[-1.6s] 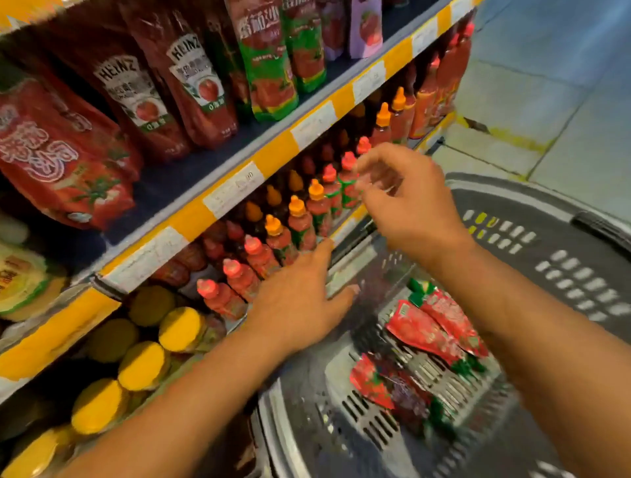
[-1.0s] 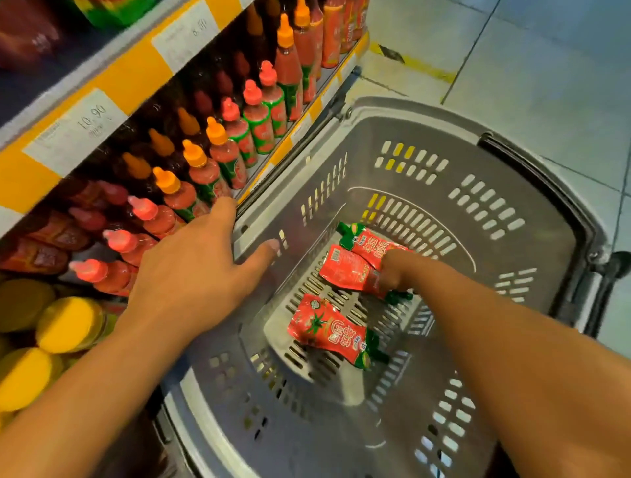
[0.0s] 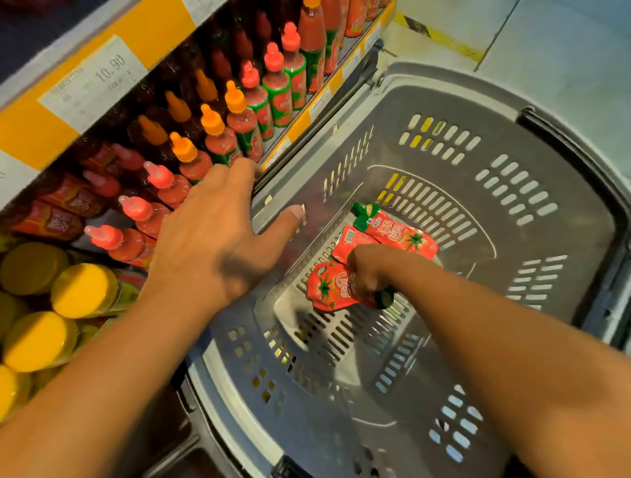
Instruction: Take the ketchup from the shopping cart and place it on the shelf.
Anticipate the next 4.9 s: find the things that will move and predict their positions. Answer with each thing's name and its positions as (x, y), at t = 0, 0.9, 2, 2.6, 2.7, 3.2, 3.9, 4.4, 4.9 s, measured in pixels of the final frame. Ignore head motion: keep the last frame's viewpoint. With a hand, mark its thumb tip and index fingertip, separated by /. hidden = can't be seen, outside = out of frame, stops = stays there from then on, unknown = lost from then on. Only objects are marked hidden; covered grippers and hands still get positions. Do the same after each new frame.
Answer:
red ketchup pouch with green cap: (340, 286) (310, 200) (294, 169) (284, 143) (287, 139) (303, 140) (292, 146) (211, 67) outside
red ketchup pouch with green cap: (355, 243) (355, 243) (355, 243) (345, 216) (345, 208) (354, 198) (340, 217) (323, 137) hidden
left hand: (301, 205)/(262, 188) (309, 259)/(286, 221) (289, 228)/(272, 195) (287, 220)/(276, 183) (288, 220)/(277, 183) (290, 221)/(285, 180) (284, 212)/(280, 167) (280, 185)/(273, 157) (91, 91)/(91, 58)
right hand: (370, 297)/(366, 286) (340, 185)/(328, 106) (367, 262)/(375, 252) (355, 246)/(361, 249) (358, 236)/(357, 240) (389, 222)/(374, 208) (351, 241)/(343, 223) (356, 189)/(363, 197) (307, 32)/(292, 3)

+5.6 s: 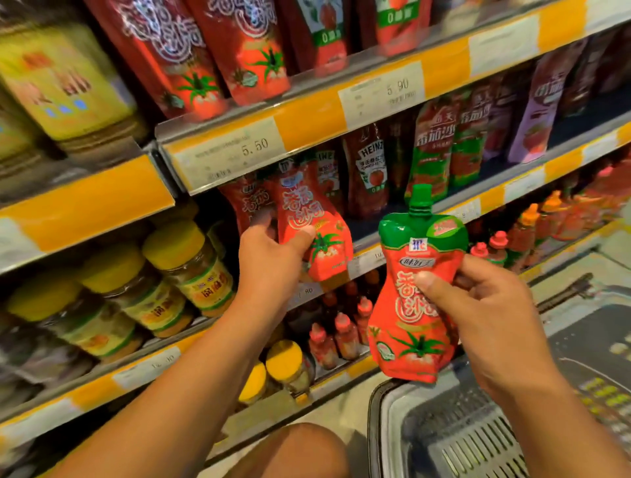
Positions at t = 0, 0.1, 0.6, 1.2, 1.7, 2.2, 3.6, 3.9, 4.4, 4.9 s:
red ketchup pouch with green cap: (308, 215) (301, 212) (283, 216) (266, 224) stops
red ketchup pouch with green cap: (415, 294) (408, 298) (404, 301) (434, 270) (375, 228) (322, 198) (303, 193) stops
red ketchup pouch with green cap: (587, 447) (587, 447) (587, 447) (587, 447) (587, 447) (587, 447) (587, 447) (587, 447) (587, 447) (599, 452)
left hand: (312, 227)/(299, 210) (306, 222)/(295, 209) (290, 223)/(266, 215) (270, 242)/(241, 214) (268, 242)/(257, 219) (259, 247)/(251, 220) (260, 251)/(250, 218) (264, 247)/(238, 212) (286, 264)/(232, 217) (469, 397)/(466, 332)
right hand: (420, 279)/(414, 267) (411, 283)/(408, 272) (406, 285)/(404, 276) (443, 257)/(437, 248) (377, 198)/(372, 208) (319, 161)/(321, 161) (333, 215)/(323, 190) (331, 220)/(329, 197) (305, 236)/(307, 226) (508, 315)/(502, 316)

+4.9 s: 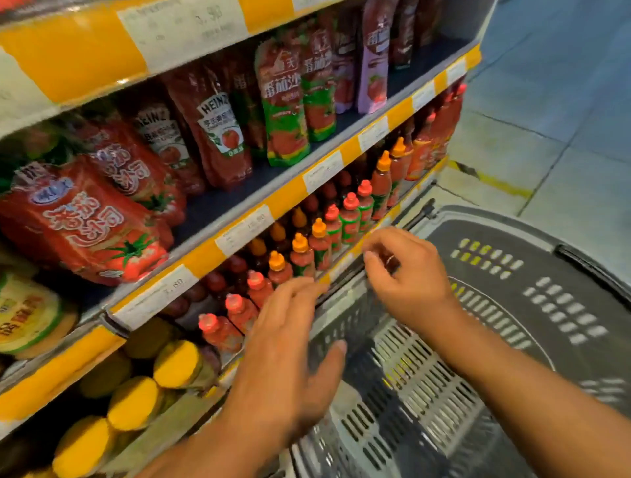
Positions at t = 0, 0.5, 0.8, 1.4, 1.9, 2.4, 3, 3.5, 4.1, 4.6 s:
red ketchup pouch with green cap: (432, 332) (448, 338) (437, 334) (441, 356) (448, 263) (222, 154) (130, 170) (125, 169) (124, 176) (119, 180)
left hand: (347, 339)/(337, 281) (395, 305)/(359, 253) (395, 302)/(356, 253) (399, 303)/(356, 250) (392, 304)/(355, 248) (364, 303)/(358, 289) (163, 347)/(136, 296) (172, 338)/(121, 270) (176, 337)/(110, 268) (175, 342)/(116, 274)
right hand: (371, 254)/(367, 256) (457, 334)/(456, 331) (436, 343)/(448, 331) (432, 359)/(432, 348) (427, 287)/(434, 257) (236, 178)/(239, 151) (167, 184)/(155, 158) (141, 163)/(153, 150) (174, 197)/(172, 166) (172, 202)/(168, 178)

